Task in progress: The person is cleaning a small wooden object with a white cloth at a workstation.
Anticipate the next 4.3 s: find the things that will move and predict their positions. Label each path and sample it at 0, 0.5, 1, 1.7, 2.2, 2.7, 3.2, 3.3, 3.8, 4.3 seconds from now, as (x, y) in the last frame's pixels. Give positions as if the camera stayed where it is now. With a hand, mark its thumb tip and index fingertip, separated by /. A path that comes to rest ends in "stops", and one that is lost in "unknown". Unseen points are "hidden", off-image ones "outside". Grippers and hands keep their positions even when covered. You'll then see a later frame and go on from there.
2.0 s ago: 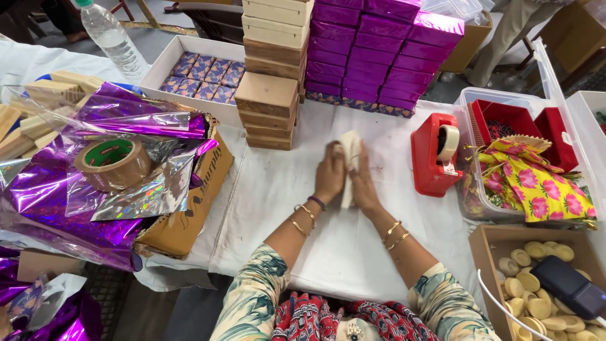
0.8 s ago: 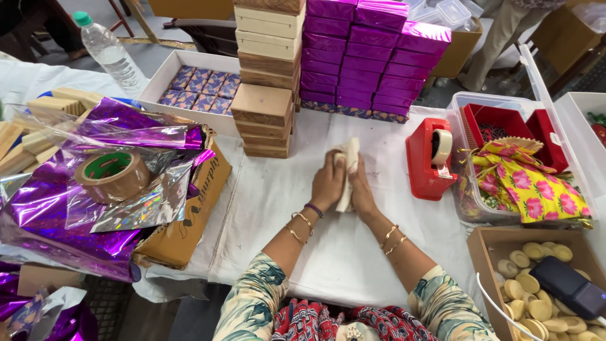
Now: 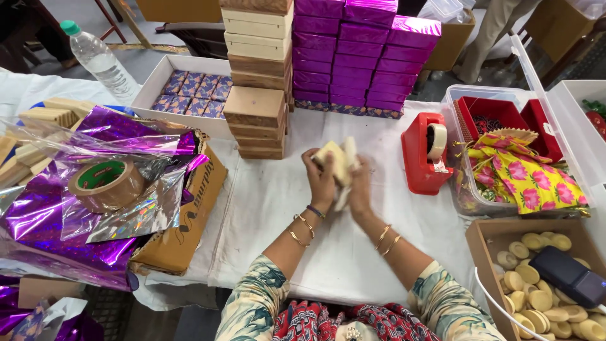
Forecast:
small pale wooden block: (330, 158) (352, 166) (345, 175) (357, 170) (350, 166) (345, 159) (337, 153) (344, 159) (333, 149) (352, 170)
white cloth: (347, 169) (363, 146) (350, 153) (367, 160) (361, 160) (356, 169) (345, 176) (354, 171) (347, 171) (366, 166)
left hand: (321, 154)/(313, 147) (352, 164)/(350, 152) (341, 161)/(338, 147) (357, 171)/(354, 150) (348, 166)/(342, 148) (344, 163)/(337, 146) (335, 157)/(327, 142) (345, 162)/(336, 145) (330, 157)/(318, 143) (336, 154)/(340, 157)
right hand: (352, 165)/(350, 154) (367, 157)/(366, 146) (355, 168)/(354, 142) (376, 157)/(372, 148) (370, 159)/(362, 153) (357, 166)/(360, 151) (345, 169)/(347, 156) (358, 165)/(357, 154) (347, 166)/(349, 155) (376, 152)/(357, 154)

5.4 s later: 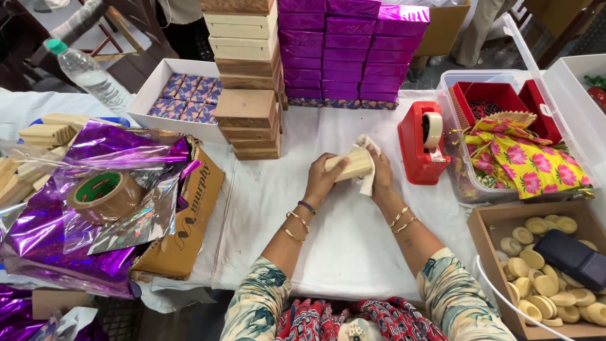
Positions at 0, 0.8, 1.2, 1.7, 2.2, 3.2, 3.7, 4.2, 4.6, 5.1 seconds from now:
small pale wooden block: (349, 165) (341, 150) (326, 149) (323, 152) (319, 149) (323, 154) (334, 159) (346, 157) (349, 158) (326, 149)
white cloth: (369, 165) (359, 159) (332, 158) (337, 165) (334, 167) (334, 173) (343, 170) (357, 161) (360, 166) (339, 171)
left hand: (340, 157)/(340, 159) (352, 163)/(338, 146) (319, 149)/(330, 141) (325, 150)/(331, 149) (319, 148)/(321, 143) (333, 160)/(319, 142) (337, 160)/(333, 147) (349, 162)/(345, 151) (347, 165)/(341, 155) (325, 153)/(317, 142)
right hand: (371, 144)/(361, 143) (362, 158)/(361, 146) (332, 175)/(333, 150) (335, 172)/(339, 148) (333, 175)/(334, 152) (336, 172)/(346, 152) (347, 163)/(358, 147) (366, 154)/(356, 144) (368, 156)/(358, 150) (342, 163)/(337, 157)

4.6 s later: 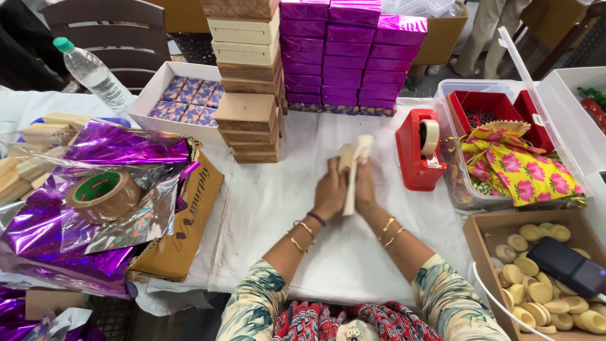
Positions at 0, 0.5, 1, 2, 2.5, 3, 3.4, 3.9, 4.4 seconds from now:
small pale wooden block: (346, 161) (323, 152) (326, 167) (342, 155) stops
white cloth: (356, 169) (336, 174) (339, 165) (340, 182) (337, 185) (333, 186) (341, 180) stops
left hand: (344, 168)/(337, 158) (322, 156)/(314, 145) (318, 155)/(326, 156) (328, 154)/(333, 147) (325, 153)/(328, 142) (324, 158)/(328, 148) (337, 162)/(340, 152) (341, 163)/(343, 154) (337, 161)/(336, 149)
right hand: (364, 159)/(354, 153) (339, 166)/(333, 160) (348, 164)/(342, 152) (339, 167)/(341, 167) (333, 178)/(337, 177) (329, 181)/(333, 181) (347, 166)/(351, 174) (346, 168)/(349, 170) (341, 169)/(348, 166)

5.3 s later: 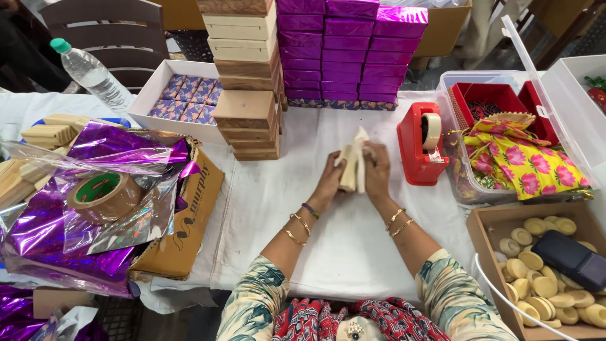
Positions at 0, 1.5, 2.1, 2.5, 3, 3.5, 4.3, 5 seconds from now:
small pale wooden block: (348, 169) (324, 151) (325, 151) (350, 165) (328, 160) (320, 154) (332, 160) (331, 159)
white cloth: (361, 156) (335, 161) (336, 161) (360, 156) (340, 159) (330, 162) (345, 155) (346, 160)
left hand: (341, 159)/(342, 150) (338, 157)/(318, 137) (327, 155)/(318, 139) (353, 171)/(345, 149) (329, 157)/(327, 146) (314, 148)/(321, 145) (333, 155)/(328, 150) (327, 156)/(328, 151)
right hand: (359, 159)/(357, 148) (339, 170)/(348, 149) (336, 170)/(345, 151) (366, 152)/(367, 140) (338, 172)/(347, 145) (331, 175)/(342, 148) (340, 170)/(352, 144) (353, 163)/(364, 133)

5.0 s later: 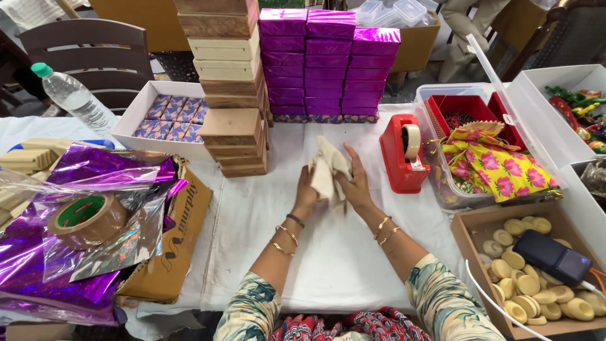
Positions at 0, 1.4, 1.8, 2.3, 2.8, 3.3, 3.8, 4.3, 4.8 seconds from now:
small pale wooden block: (315, 170) (297, 168) (313, 171) (324, 171) (315, 168) (305, 165) (320, 184) (325, 188) (329, 185)
white cloth: (329, 170) (315, 177) (325, 172) (336, 167) (325, 175) (315, 181) (335, 174) (334, 183) (342, 175)
left hand: (311, 167)/(312, 163) (296, 158)/(297, 156) (318, 170)/(312, 168) (322, 171)/(318, 168) (310, 165)/(307, 163) (299, 163)/(297, 160) (327, 190)/(324, 172) (332, 201)/(324, 179) (334, 198)/(324, 178)
right hand: (336, 173)/(344, 143) (317, 181)/(309, 163) (328, 175)/(335, 151) (332, 165)/(342, 145) (324, 175)/(321, 164) (313, 180)/(307, 177) (330, 172)/(331, 170) (329, 178)/(328, 166) (336, 172)/(336, 165)

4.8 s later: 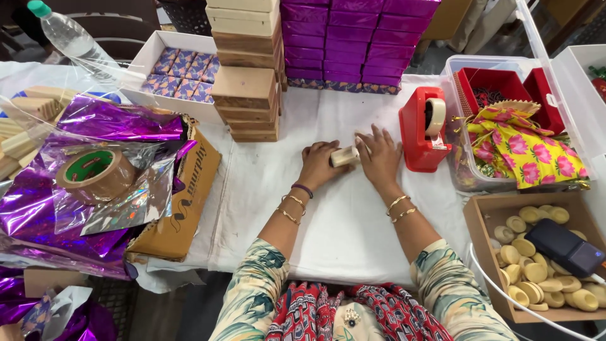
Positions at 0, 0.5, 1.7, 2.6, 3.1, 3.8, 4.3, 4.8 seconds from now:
white cloth: (361, 148) hidden (341, 163) (336, 160) (336, 160) (381, 137) (361, 144) (357, 148)
right hand: (354, 144)/(355, 136) (357, 142)/(355, 136) (341, 152)/(339, 143) (335, 154)/(331, 145) (336, 153)/(334, 146) (376, 128)/(387, 126) (356, 145)/(356, 135) (353, 147)/(354, 138)

